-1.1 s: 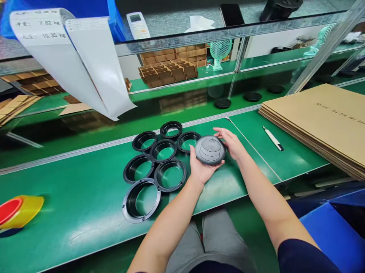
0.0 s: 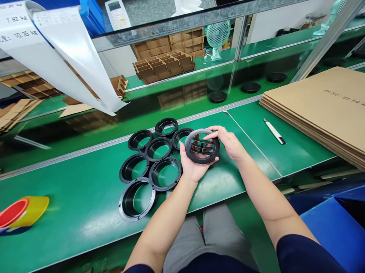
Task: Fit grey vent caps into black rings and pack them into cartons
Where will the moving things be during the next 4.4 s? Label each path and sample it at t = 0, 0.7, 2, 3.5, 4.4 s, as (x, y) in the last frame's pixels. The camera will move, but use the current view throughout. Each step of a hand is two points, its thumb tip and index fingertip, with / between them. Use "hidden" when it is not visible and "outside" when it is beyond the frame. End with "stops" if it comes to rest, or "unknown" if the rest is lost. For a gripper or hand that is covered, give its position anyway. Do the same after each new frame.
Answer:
grey vent cap: (202, 146) (202, 146) (201, 145) (203, 146) (184, 135)
left hand: (181, 142)/(202, 136) (181, 142)/(203, 136) (182, 142)/(202, 135) (185, 142)/(203, 136) (231, 175)/(233, 171)
right hand: (220, 131)/(204, 139) (218, 133)/(205, 138) (212, 138)/(203, 137) (218, 130)/(205, 136) (183, 147)/(185, 122)

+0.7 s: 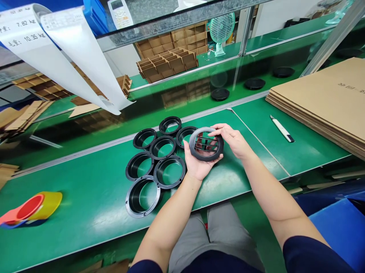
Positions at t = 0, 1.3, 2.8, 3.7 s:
grey vent cap: (206, 144) (205, 143) (207, 144) (188, 133)
left hand: (185, 141)/(207, 134) (185, 140)/(206, 133) (188, 140)/(207, 134) (235, 173)/(237, 170)
right hand: (222, 130)/(209, 136) (216, 136)/(207, 135) (222, 128)/(208, 134) (187, 145)/(188, 120)

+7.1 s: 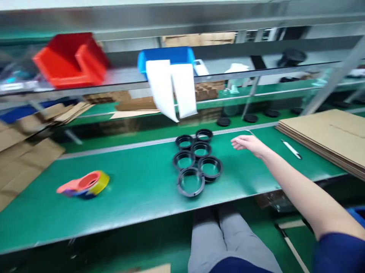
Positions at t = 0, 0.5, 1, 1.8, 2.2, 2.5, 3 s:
grey vent cap: (224, 121) (223, 120) (214, 123) (228, 172) (230, 168) (226, 168) (214, 163)
right hand: (234, 141)/(234, 144) (227, 118)/(226, 121) (218, 128)/(219, 133) (235, 168)/(220, 171) (247, 161)/(228, 161) (233, 195)/(225, 167) (212, 178)/(211, 152)

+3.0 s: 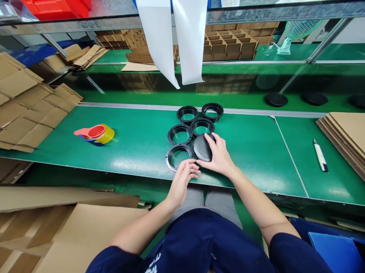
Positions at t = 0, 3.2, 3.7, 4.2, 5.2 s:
grey vent cap: (203, 148) (6, 223) hidden hidden hidden
black plastic ring: (202, 150) (15, 221) hidden hidden hidden
left hand: (189, 163)/(195, 161) (22, 212)/(9, 216) unknown

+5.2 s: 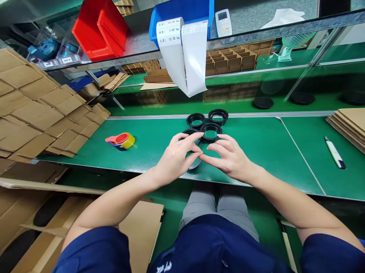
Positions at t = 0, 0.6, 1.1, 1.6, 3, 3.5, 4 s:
grey vent cap: (263, 102) (263, 102) (263, 102) hidden (213, 159) (212, 157) (216, 161)
left hand: (200, 152)/(207, 136) (178, 135)/(180, 125) (226, 175)/(231, 177) (225, 150)/(224, 146) (194, 144)/(212, 145) (195, 143)/(211, 144) (202, 151)/(207, 147)
right hand: (212, 155)/(200, 158) (225, 136)/(219, 132) (265, 94)/(264, 96) unknown

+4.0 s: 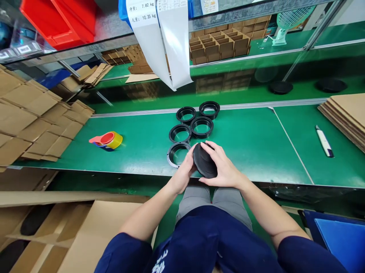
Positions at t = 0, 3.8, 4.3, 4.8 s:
grey vent cap: (281, 87) (281, 87) (281, 87) (235, 85)
right hand: (200, 177)/(203, 143) (199, 129)/(199, 131) (269, 83)/(266, 86) (238, 87)/(240, 92)

